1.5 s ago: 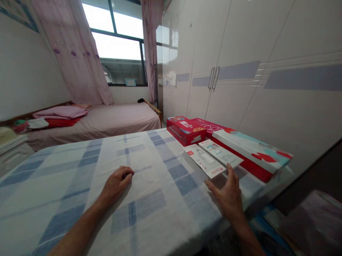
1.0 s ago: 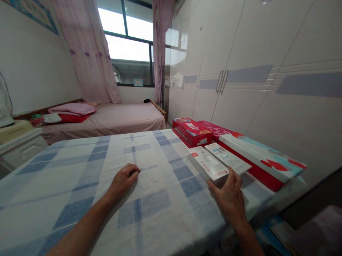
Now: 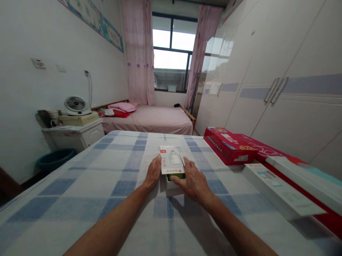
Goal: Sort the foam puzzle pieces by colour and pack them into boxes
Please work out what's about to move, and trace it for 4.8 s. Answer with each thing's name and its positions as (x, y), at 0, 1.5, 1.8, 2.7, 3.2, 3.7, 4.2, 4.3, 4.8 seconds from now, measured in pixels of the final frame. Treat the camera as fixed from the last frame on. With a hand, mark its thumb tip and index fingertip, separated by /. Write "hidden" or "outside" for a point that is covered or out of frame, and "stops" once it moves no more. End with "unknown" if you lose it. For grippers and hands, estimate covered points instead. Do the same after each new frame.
small white box base: (173, 181) hidden (175, 172) (90, 164) (92, 154) (93, 143) (161, 170) (160, 171) (143, 144)
white box lid with red logo: (172, 159) (186, 144) (185, 145) (178, 151) (179, 152) (180, 151) (164, 157) (163, 158) (148, 140)
green puzzle pieces: hidden hidden (179, 164) (100, 161) (104, 173) stops
right hand: (173, 177)/(183, 158) (191, 158)/(185, 157) (192, 158)/(185, 158) (189, 162)/(181, 165) (189, 161)/(181, 166) (189, 160)/(182, 165) (178, 171)/(172, 160) (176, 175)/(169, 162) (180, 177)/(176, 161)

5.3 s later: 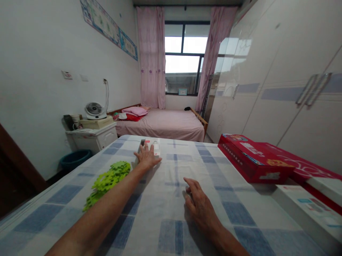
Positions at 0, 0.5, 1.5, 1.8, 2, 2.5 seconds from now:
white box lid with red logo: (152, 146) (145, 143) stops
long white box: (311, 213) (311, 213) (338, 232) (327, 231) (285, 218) (187, 184)
left hand: (160, 157)/(152, 145) (166, 159)/(162, 146) (190, 200)/(190, 187) (190, 200)/(190, 188) (192, 203)/(195, 193) (177, 172)/(180, 165)
right hand: (189, 194)/(184, 180) (188, 198)/(182, 180) (337, 242)/outside (335, 243)/outside (295, 228)/(308, 214) (197, 187)/(211, 171)

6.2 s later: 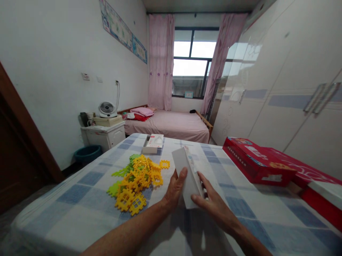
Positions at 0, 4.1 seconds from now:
long white box: (188, 176) (173, 145)
red shoebox base: (323, 208) (215, 243)
white patterned shoebox lid: (329, 192) (252, 234)
left hand: (184, 168)/(189, 164) (196, 188)/(197, 185)
right hand: (194, 194)/(198, 173) (292, 252)/(273, 232)

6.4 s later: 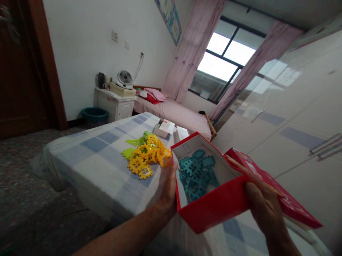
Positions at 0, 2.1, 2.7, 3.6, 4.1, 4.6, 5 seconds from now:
red shoebox base: (206, 185) (188, 167) (233, 179) (243, 155) stops
white patterned shoebox lid: hidden hidden outside outside (278, 195) (246, 159) (230, 142)
teal puzzle pieces: (197, 174) (159, 161) stops
right hand: (245, 183)/(232, 164) (222, 175)/(215, 158) (236, 213)/(232, 207) (234, 186)/(239, 174) unknown

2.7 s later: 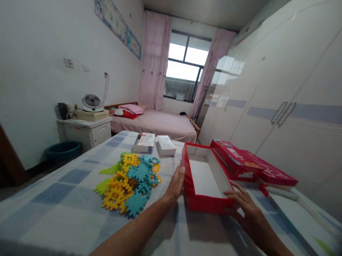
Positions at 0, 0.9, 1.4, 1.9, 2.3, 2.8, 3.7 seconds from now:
red shoebox base: (206, 179) (207, 153) stops
white patterned shoebox lid: (305, 220) (305, 220) (246, 173) (217, 150) (203, 138) (190, 142) (190, 142)
red box with hinged lid: (234, 160) (234, 160) (234, 160) (234, 160) (234, 160) (237, 159) (247, 180)
right hand: (229, 206)/(225, 201) (223, 177)/(223, 164) unknown

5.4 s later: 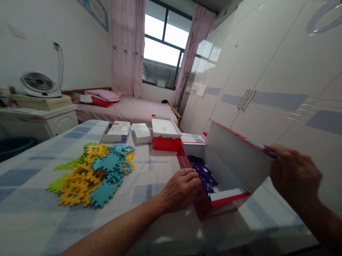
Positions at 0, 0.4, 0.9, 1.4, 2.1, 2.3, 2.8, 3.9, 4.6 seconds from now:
red box with hinged lid: (216, 174) (212, 175) (207, 181) (163, 153) (56, 146) (44, 136) (37, 139) (102, 120) (34, 146)
purple puzzle pieces: (203, 174) (203, 174) (211, 192) (185, 167) (111, 167) (101, 170) (95, 168) (68, 193) (68, 193)
left hand: (195, 189)/(203, 185) (197, 191)/(202, 186) (186, 181)/(189, 169) (149, 176)/(149, 171) (134, 170)/(135, 172) (131, 168)/(129, 171) (135, 164)/(134, 167) (135, 165)/(131, 167) (137, 164)/(133, 165)

